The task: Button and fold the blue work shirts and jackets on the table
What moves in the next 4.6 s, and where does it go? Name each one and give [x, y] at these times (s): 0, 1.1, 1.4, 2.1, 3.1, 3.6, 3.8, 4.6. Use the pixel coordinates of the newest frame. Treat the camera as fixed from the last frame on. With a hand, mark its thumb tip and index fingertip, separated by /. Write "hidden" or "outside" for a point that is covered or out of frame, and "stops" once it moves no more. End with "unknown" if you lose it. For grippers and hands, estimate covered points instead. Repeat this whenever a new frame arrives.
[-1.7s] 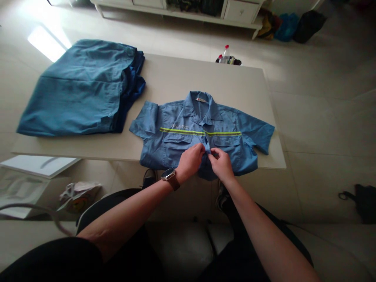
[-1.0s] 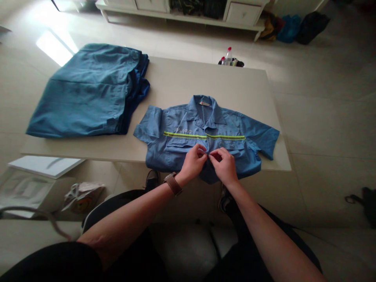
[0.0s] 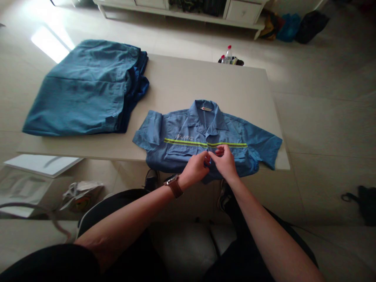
light blue work shirt with yellow stripe: [206, 145] [206, 146] [208, 146] [208, 146] [208, 147] [208, 148] [208, 148] [202, 136]
left hand: [205, 168]/[210, 164] [206, 155]/[209, 150] [210, 155]/[211, 152] [209, 154]/[212, 154] [210, 155]/[210, 150] [211, 157]/[213, 149] [210, 158]/[214, 151] [190, 115]/[189, 107]
right hand: [209, 151]/[217, 148] [215, 151]/[218, 158] [216, 152]/[219, 157] [213, 154]/[216, 157] [215, 154]/[213, 154] [213, 149]/[216, 154] [213, 150]/[214, 154] [222, 119]/[223, 111]

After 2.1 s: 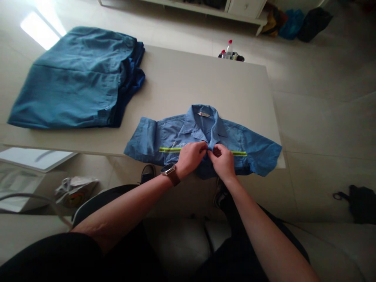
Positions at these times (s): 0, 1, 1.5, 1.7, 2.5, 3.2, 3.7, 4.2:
light blue work shirt with yellow stripe: [204, 143] [204, 144] [205, 145] [204, 145] [199, 132] [199, 132] [194, 133] [193, 136]
left hand: [205, 151]/[208, 151] [206, 152]/[206, 147] [207, 155]/[209, 146] [206, 155]/[210, 148] [187, 111]/[186, 102] [180, 154]/[183, 143] [177, 149]/[178, 141] unknown
right hand: [209, 151]/[212, 154] [211, 151]/[209, 151] [209, 146]/[212, 151] [209, 147]/[211, 151] [220, 115]/[221, 108] [273, 116]/[274, 118] [225, 142]/[224, 137] [233, 154]/[234, 144]

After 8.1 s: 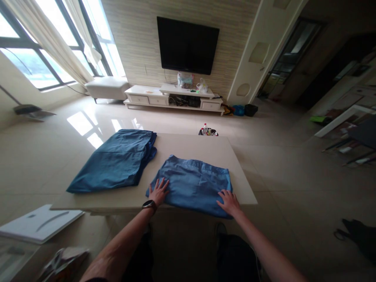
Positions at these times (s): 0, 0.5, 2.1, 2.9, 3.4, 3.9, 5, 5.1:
light blue work shirt with yellow stripe: [193, 185] [197, 181] [222, 156] stops
light blue work shirt with yellow stripe: [116, 161] [116, 161] [116, 161] [106, 163] [106, 150] [169, 168] outside outside
left hand: [168, 191]/[169, 181] [178, 185]/[180, 175] [187, 196]/[191, 191] unknown
right hand: [217, 201]/[215, 193] [203, 198]/[203, 188] [212, 166]/[215, 161] [130, 186]/[126, 181] [112, 116]/[116, 121] outside unknown

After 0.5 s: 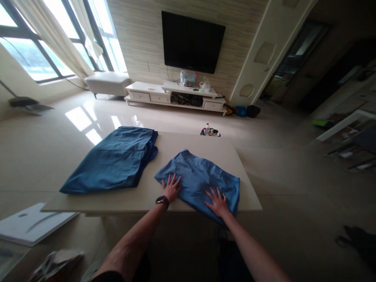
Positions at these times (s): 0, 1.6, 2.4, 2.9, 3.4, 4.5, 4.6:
light blue work shirt with yellow stripe: [200, 184] [226, 158] stops
light blue work shirt with yellow stripe: [113, 160] [113, 160] [103, 164] [104, 149] [177, 178] hidden hidden
left hand: [180, 188]/[182, 177] [190, 201]/[195, 195] unknown
right hand: [206, 202]/[206, 192] [216, 168]/[219, 163] [130, 188]/[125, 182] [113, 113]/[116, 118] unknown

